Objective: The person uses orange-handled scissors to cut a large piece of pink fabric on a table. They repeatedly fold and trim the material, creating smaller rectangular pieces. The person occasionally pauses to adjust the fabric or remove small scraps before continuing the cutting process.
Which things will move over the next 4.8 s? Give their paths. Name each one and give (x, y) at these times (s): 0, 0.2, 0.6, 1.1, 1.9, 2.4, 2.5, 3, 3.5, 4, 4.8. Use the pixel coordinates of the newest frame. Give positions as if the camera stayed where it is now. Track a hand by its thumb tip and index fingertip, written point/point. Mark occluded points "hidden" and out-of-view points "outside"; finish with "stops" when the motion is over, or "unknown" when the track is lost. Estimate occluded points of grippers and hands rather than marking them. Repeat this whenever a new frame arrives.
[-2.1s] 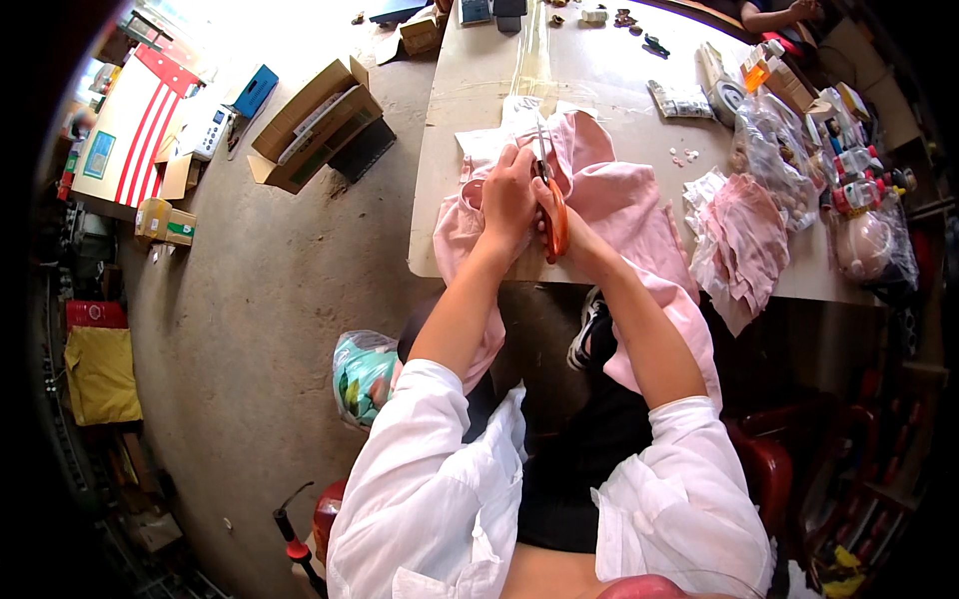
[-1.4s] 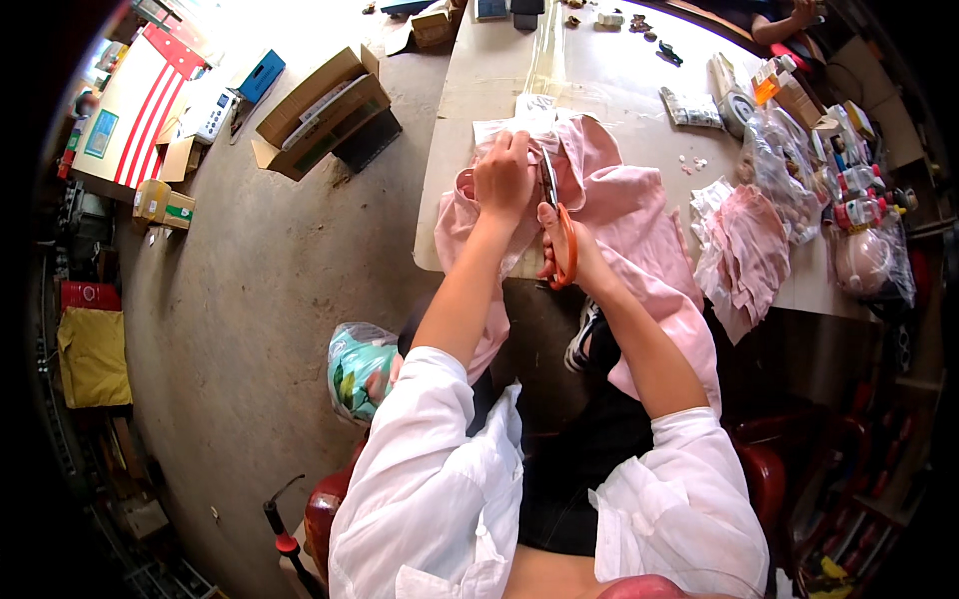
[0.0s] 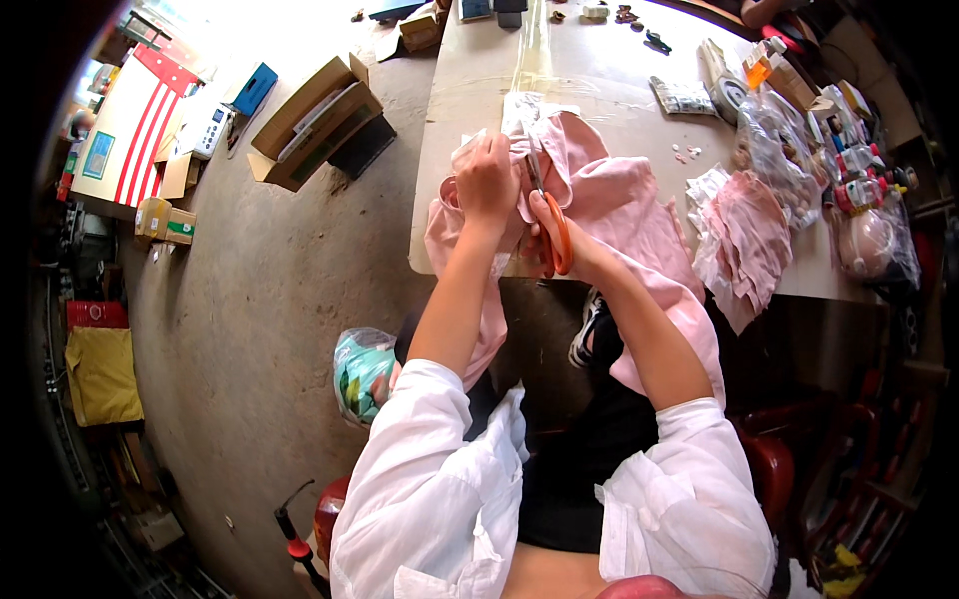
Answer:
orange-handled scissors: (544, 202) (548, 190) (548, 195) (546, 199) (563, 196) (570, 189) (570, 191) (558, 196) (552, 185) (551, 204) (554, 199)
left hand: (508, 160)/(505, 150) (518, 167)/(515, 158) (520, 169)/(517, 155) (521, 169)/(524, 154) (551, 180)/(535, 162) (551, 183)/(551, 171) (547, 184)/(548, 170) (535, 178)/(537, 161) (531, 174)/(528, 153) (532, 185)/(533, 179) (521, 176)/(525, 171)
right hand: (532, 195)/(530, 233) (534, 186)/(525, 222) (534, 187)/(539, 221) (532, 195)/(538, 228) (541, 196)/(554, 222) (555, 183)/(556, 220) (554, 187)/(560, 224) (538, 205)/(568, 200) (547, 198)/(572, 198) (525, 227)/(573, 196) (545, 210)/(574, 207)

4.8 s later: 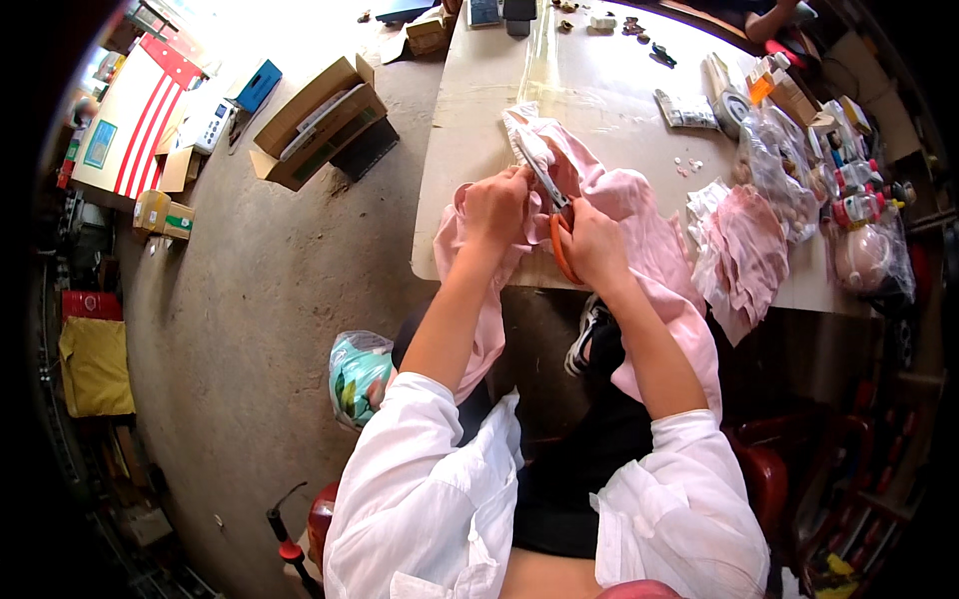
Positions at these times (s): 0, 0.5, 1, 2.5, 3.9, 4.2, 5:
orange-handled scissors: (557, 208) (563, 213) (551, 212) (591, 203) (619, 155) (602, 156) (576, 150)
large pink fabric: (644, 234) (648, 238) (643, 236) (656, 246) (678, 230) (655, 273) (655, 273)
long pink fabric strip: (451, 247) (450, 247) (450, 249) (458, 247) (486, 273) (476, 280) (516, 318)
left hand: (525, 185)/(530, 179) (521, 186)/(526, 176) (507, 149)/(495, 118) (536, 145)/(531, 160) (466, 221)/(453, 209) (458, 233)/(453, 225) (539, 272)/(533, 263)
right hand: (548, 219)/(577, 217) (555, 216)/(579, 216) (550, 210)/(552, 248) (581, 183)/(579, 218) (603, 158)/(614, 165) (577, 168)/(589, 175) (549, 159)/(558, 162)

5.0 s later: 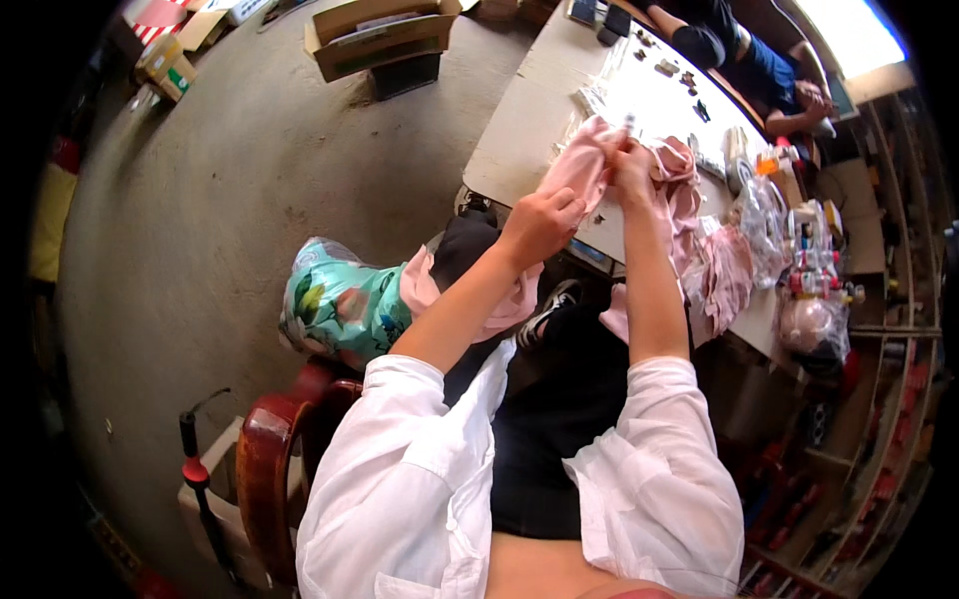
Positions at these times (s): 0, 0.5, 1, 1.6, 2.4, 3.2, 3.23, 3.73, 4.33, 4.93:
orange-handled scissors: (623, 145) (655, 162) (680, 136) (652, 172) (764, 100) (747, 132) (744, 132) (741, 145) (680, 214) (684, 224)
long pink fabric strip: (527, 262) (544, 229) (551, 197) (539, 208) (576, 225) (486, 95) (491, 85) (534, 69) (517, 189) (526, 187)
left hand: (576, 222)/(575, 212) (555, 234)/(559, 225) (546, 214)/(548, 210) (541, 215)/(549, 202) (541, 221)/(546, 218) (413, 76)/(433, 64) (411, 65)/(431, 52) (470, 73)/(483, 66) (547, 221)/(543, 232) (530, 203)/(525, 210)
right hand: (600, 143)/(604, 149) (632, 159)/(644, 174) (649, 144)/(651, 150) (638, 175)/(641, 185) (747, 95)/(752, 107) (731, 93)/(731, 99) (730, 93)/(729, 98) (720, 141)/(718, 146) (667, 228)/(672, 229) (673, 225)/(679, 238)

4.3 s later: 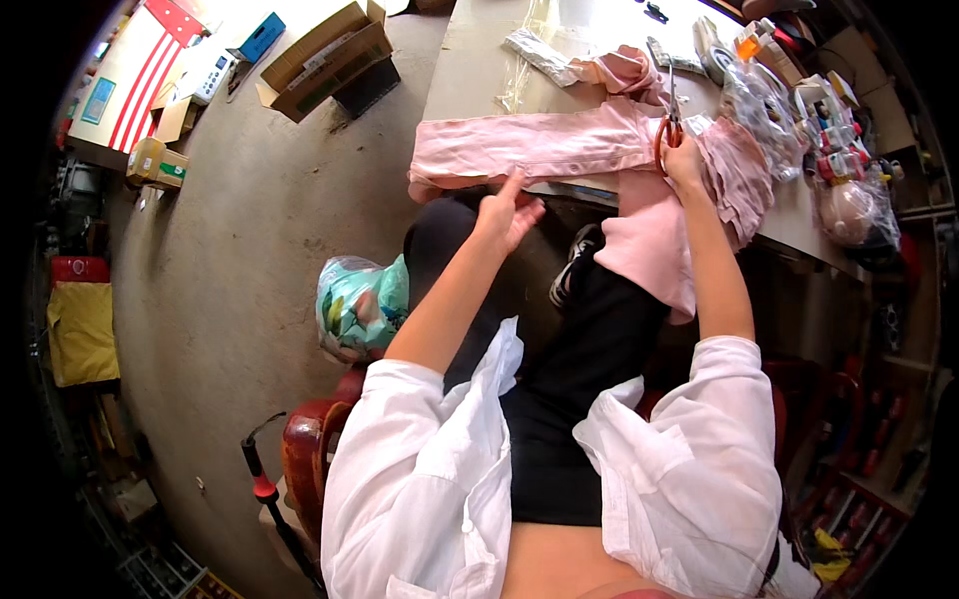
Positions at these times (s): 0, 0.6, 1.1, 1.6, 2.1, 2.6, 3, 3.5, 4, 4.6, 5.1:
orange-handled scissors: (671, 123) (677, 132) (626, 190) (567, 222) (558, 184) (553, 190) (554, 195) (550, 195) (544, 182) (548, 180) (556, 170)
long pink fabric strip: (487, 150) (493, 145) (488, 142) (489, 140) (482, 140) (474, 143) (476, 142) (475, 140) (470, 143) stops
left hand: (520, 170)/(524, 182) (502, 159)/(498, 168) (513, 131)/(523, 131) (541, 147)/(536, 142) (547, 150)/(546, 149) (546, 151)/(546, 151) (544, 153)/(545, 153) (530, 152)/(531, 154) (530, 153)/(537, 152) (522, 141)/(527, 143) (526, 142)/(537, 139)
right hand: (662, 142)/(668, 142) (664, 136)/(678, 148) (624, 186)/(607, 205) (557, 219)/(549, 242) (541, 187)/(544, 209) (539, 191)/(543, 210) (540, 195)/(556, 230) (535, 195)/(545, 227) (530, 184)/(550, 214) (538, 169)/(538, 206) (558, 157)/(544, 194)

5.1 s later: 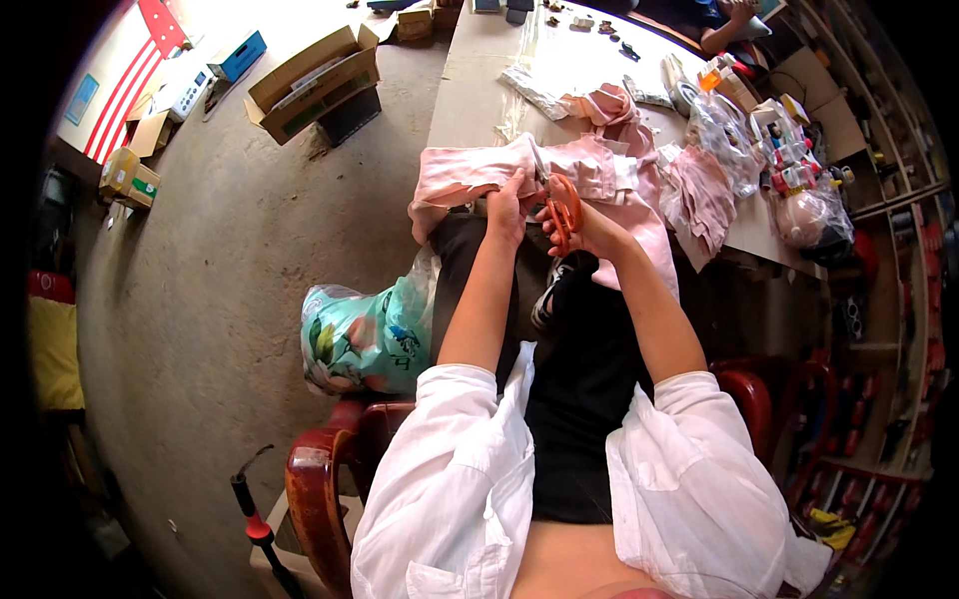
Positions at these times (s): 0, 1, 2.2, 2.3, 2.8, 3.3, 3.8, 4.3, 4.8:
orange-handled scissors: (554, 195) (547, 180) (604, 146) (593, 150) (592, 153) (551, 146) (565, 142) (755, 191) (818, 242)
long pink fabric strip: (465, 171) (461, 176) (465, 179) (462, 178) (454, 181) (452, 176) (453, 174) (450, 177) (441, 177)
small pink fabric piece: hidden hidden hidden hidden (554, 160) (596, 161) (601, 155) (701, 166) (786, 241)
left hand: (520, 171)/(529, 169) (524, 175)/(538, 174) (520, 178)/(534, 169) (518, 177)/(535, 169) (497, 174)/(503, 166) (491, 156)/(499, 149) (506, 164)/(516, 150) (502, 166)/(509, 151) (490, 167)/(500, 153)
right hand: (560, 182)/(541, 218) (544, 176)/(546, 204) (558, 162)/(572, 169) (552, 166)/(563, 169) (565, 163)/(575, 167) (535, 152)/(549, 155) (546, 143)/(551, 151) (737, 177)/(738, 173) (800, 231)/(805, 225)

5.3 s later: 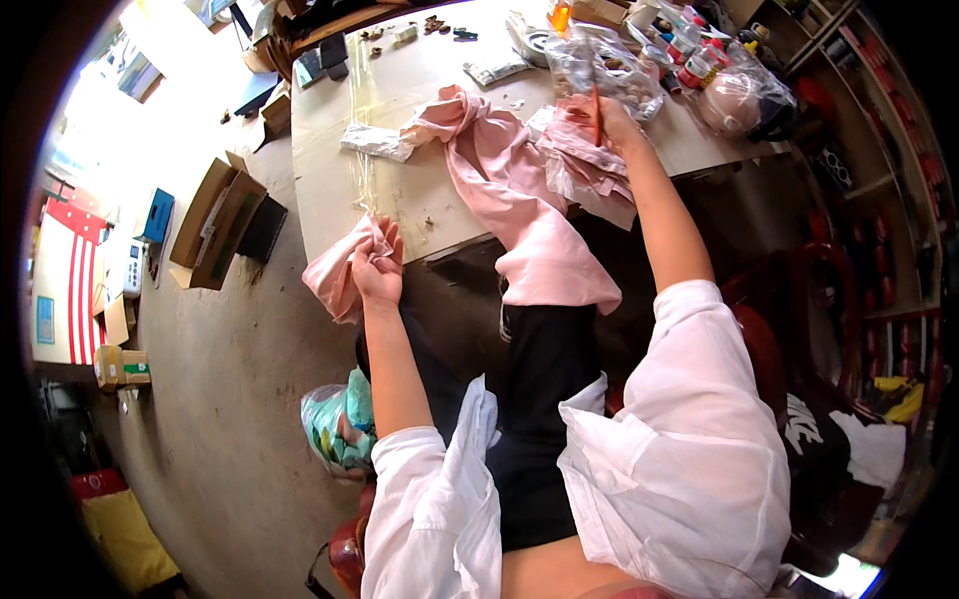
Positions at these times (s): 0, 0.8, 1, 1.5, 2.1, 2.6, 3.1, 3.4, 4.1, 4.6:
orange-handled scissors: (596, 102) (367, 227) (371, 239) (301, 211) (261, 182) (460, 76) (472, 244) (454, 295) (419, 259) (424, 264)
long pink fabric strip: (337, 271) (341, 294) (340, 288) (321, 282) (301, 241) (366, 202) (391, 230) (388, 234) (378, 235) (378, 235)
small pink fabric piece: (577, 127) (535, 164) stops
left hand: (369, 241)/(375, 219) (376, 262)/(385, 252) (370, 264)/(383, 260) (326, 297)/(335, 267) (313, 293)/(313, 274) (364, 234)/(362, 217) (388, 239)/(396, 237) (404, 244)/(405, 247) (402, 236)/(406, 240) (401, 235)/(407, 233)
right hand: (579, 99)/(575, 106) (358, 242)/(385, 239) (361, 254)/(388, 252) (300, 236)/(322, 220) (249, 206)/(259, 191) (441, 103)/(460, 99) (470, 253)/(474, 270) (446, 301)/(458, 319) (416, 265)/(437, 288) (418, 271)/(443, 291)

